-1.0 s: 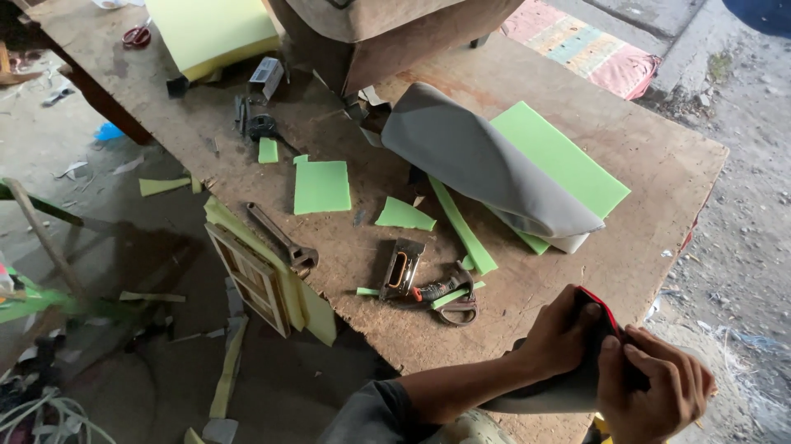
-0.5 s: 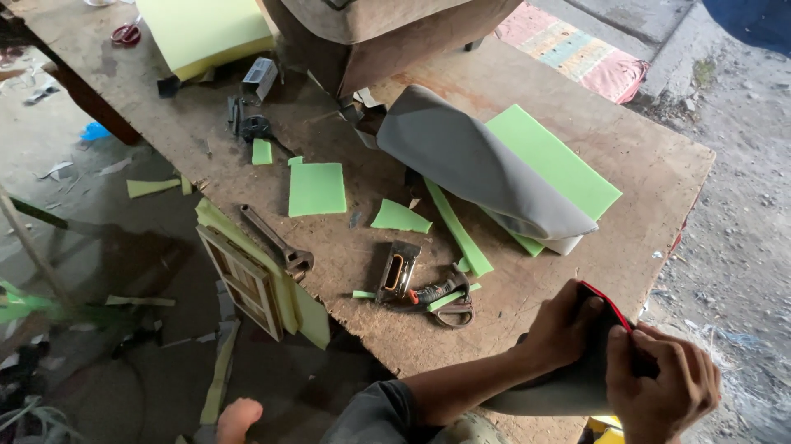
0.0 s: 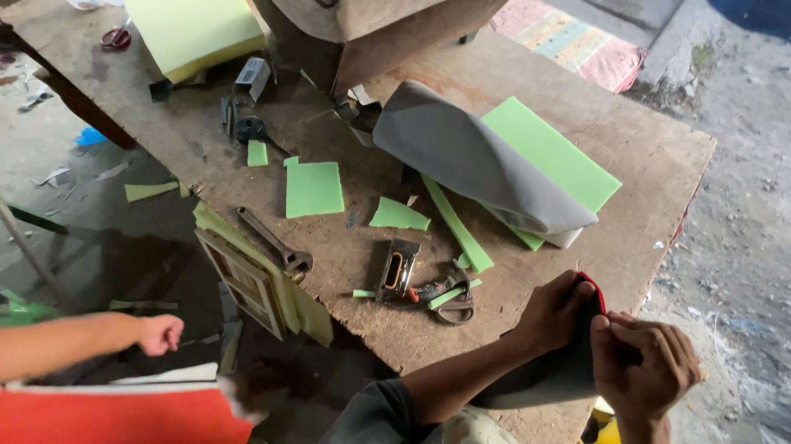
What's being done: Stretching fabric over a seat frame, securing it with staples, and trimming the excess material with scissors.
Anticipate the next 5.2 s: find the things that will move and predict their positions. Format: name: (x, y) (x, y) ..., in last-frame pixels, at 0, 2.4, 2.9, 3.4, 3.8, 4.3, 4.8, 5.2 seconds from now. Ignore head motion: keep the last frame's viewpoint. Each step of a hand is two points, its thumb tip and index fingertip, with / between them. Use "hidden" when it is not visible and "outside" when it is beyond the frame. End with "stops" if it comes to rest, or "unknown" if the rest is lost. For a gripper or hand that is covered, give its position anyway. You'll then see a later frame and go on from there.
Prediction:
wooden seat frame with black vinyl cover: (562, 355) (535, 354) (526, 334) (535, 347) (548, 346) stops
metal staple gun with orange grip: (398, 270) (398, 270) (398, 270) (398, 270) (398, 270) (399, 254) (395, 287) (452, 412)
left hand: (588, 286)/(587, 300) outside (520, 430)/(546, 435) (450, 320)/(439, 291) (433, 311)/(427, 280) (410, 277)/(392, 255) (414, 300)/(402, 294) (454, 430)/(443, 422)

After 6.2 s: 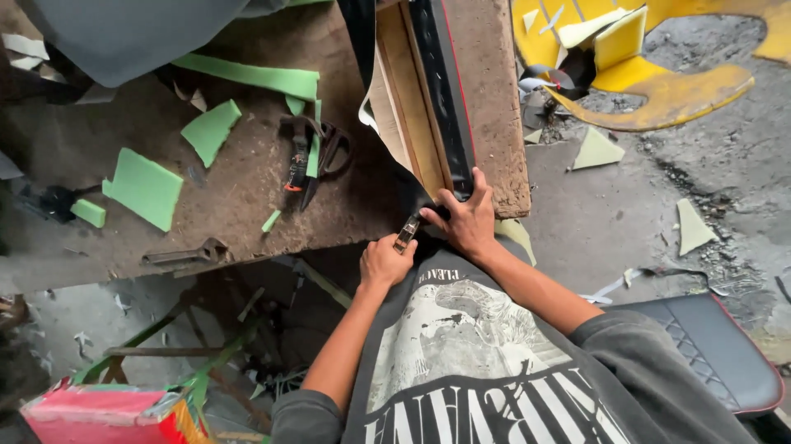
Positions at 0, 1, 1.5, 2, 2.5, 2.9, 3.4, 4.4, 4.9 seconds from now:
wooden seat frame with black vinyl cover: (414, 99) (424, 145) (428, 145) (417, 130) (418, 126) (423, 128) (466, 110) (410, 124) (408, 124)
metal staple gun with orange grip: (407, 233) (318, 202) (318, 202) (318, 202) (318, 202) (318, 202) (318, 202) (320, 197) (341, 188)
left hand: (415, 244)/(404, 254) (380, 167)/(367, 163) (392, 171)/(391, 173) (398, 161)/(395, 181) (410, 144)/(408, 141) (406, 133)/(407, 141) (422, 126)/(418, 100) (349, 218)/(323, 213) (361, 215)/(359, 197)
right hand: (423, 210)/(445, 197) (428, 219)/(429, 194) (397, 121)/(431, 94) (414, 116)/(429, 87) (440, 105)/(445, 97) (422, 138)/(440, 135) (481, 97)/(478, 119) (412, 123)/(419, 131) (393, 140)/(412, 144)

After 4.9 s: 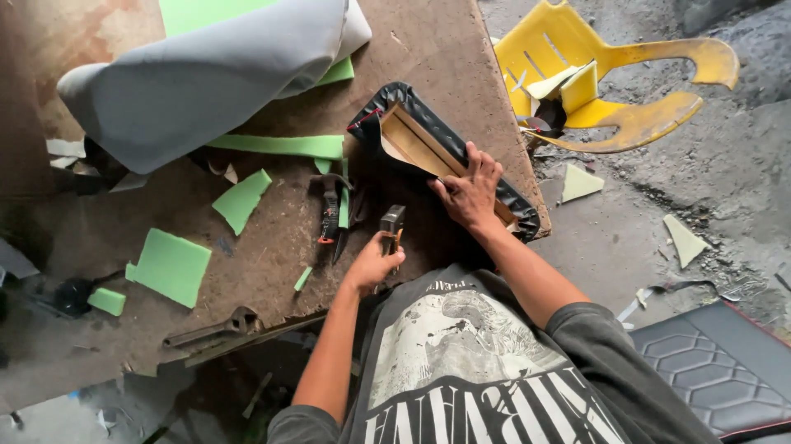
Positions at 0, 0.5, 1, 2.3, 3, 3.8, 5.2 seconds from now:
wooden seat frame with black vinyl cover: (442, 166) (446, 165) (446, 168) (458, 156) (462, 140) (484, 120) (436, 171)
metal staple gun with orange grip: (391, 231) (420, 207) (423, 220) (393, 261) (390, 249) (388, 239) (433, 233)
left hand: (408, 257)/(400, 242) (425, 222)/(409, 228) (427, 235)/(414, 239) (495, 198)/(492, 165) (501, 194)/(500, 187) (395, 249)/(376, 232) (440, 244)/(428, 245)
right hand: (431, 182)/(447, 184) (430, 183)/(447, 183) (438, 183)/(459, 182) (487, 191)/(491, 210) (479, 204)/(493, 201) (535, 152)/(545, 176) (448, 215)/(467, 219)

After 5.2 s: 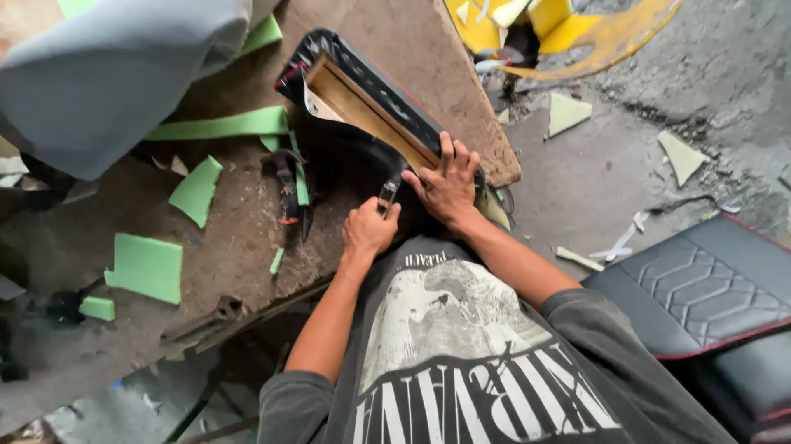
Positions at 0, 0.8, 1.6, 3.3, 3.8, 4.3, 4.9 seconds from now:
metal staple gun with orange grip: (387, 197) (413, 226) (392, 240) hidden hidden (259, 242) (296, 248)
strip of staples: hidden hidden hidden (67, 358) (88, 357) (181, 262) (288, 257)
left hand: (397, 208)/(387, 211) (422, 234)/(406, 242) (407, 250)/(397, 250) (73, 348)/(75, 369) (86, 361)/(95, 359) (180, 271)/(178, 271) (283, 252)/(277, 248)

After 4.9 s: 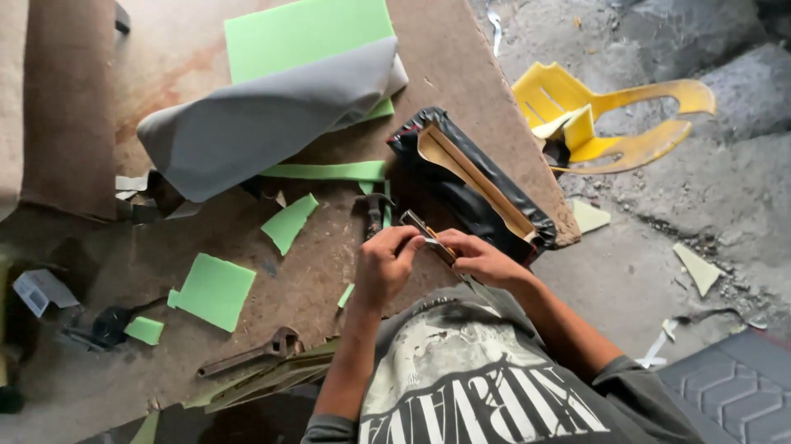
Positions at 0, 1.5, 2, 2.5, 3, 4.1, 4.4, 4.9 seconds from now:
metal staple gun with orange grip: (430, 241) (468, 197) (470, 209) (449, 245) (444, 270) (484, 283) (469, 274) (415, 263)
left hand: (428, 236)/(422, 233) (497, 245)/(459, 208) (503, 252)/(481, 229) (456, 243)/(456, 238) (471, 278)/(466, 274) (501, 279)/(485, 282) (477, 284)/(467, 281) (417, 242)/(404, 229)
right hand: (452, 273)/(425, 249) (478, 197)/(462, 179) (489, 217)/(470, 203) (499, 239)/(485, 216) (498, 240)/(515, 238) (500, 236)/(517, 242) (506, 226)/(519, 224) (488, 238)/(492, 205)

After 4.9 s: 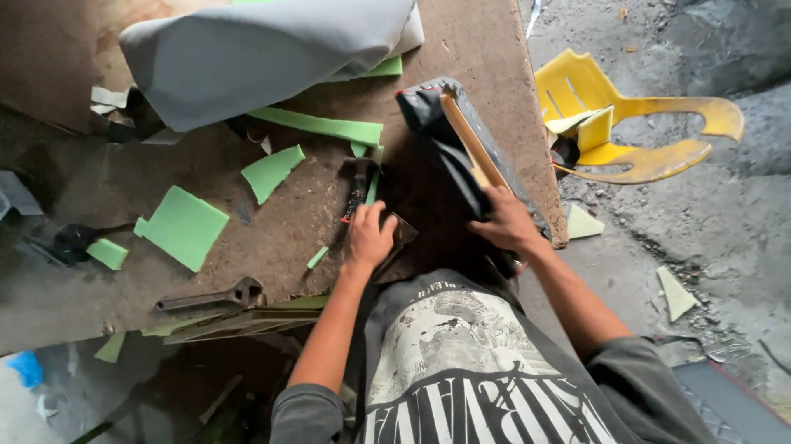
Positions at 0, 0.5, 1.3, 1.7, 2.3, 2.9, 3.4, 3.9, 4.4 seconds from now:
wooden seat frame with black vinyl cover: (472, 175) (512, 219) (520, 216) (503, 266) (491, 290) (486, 279) (506, 257) (507, 217) (508, 216)
metal staple gun with orange grip: (392, 241) (384, 248) (384, 248) (384, 248) hidden hidden (392, 234) (382, 243) (446, 204)
left hand: (395, 220)/(384, 204) (482, 139)/(482, 109) (468, 95)/(451, 97) (422, 164)/(409, 153) (465, 235)/(457, 203) (515, 255)/(484, 225) (399, 232)/(383, 225) (391, 260)/(381, 247) (464, 208)/(445, 214)
right hand: (468, 230)/(479, 196) (523, 194)/(509, 191) (481, 109)/(476, 143) (439, 163)/(452, 208) (448, 182)/(458, 222) (451, 188)/(456, 211) (470, 172)/(475, 187) (460, 166)/(477, 174) (459, 167)/(476, 175)

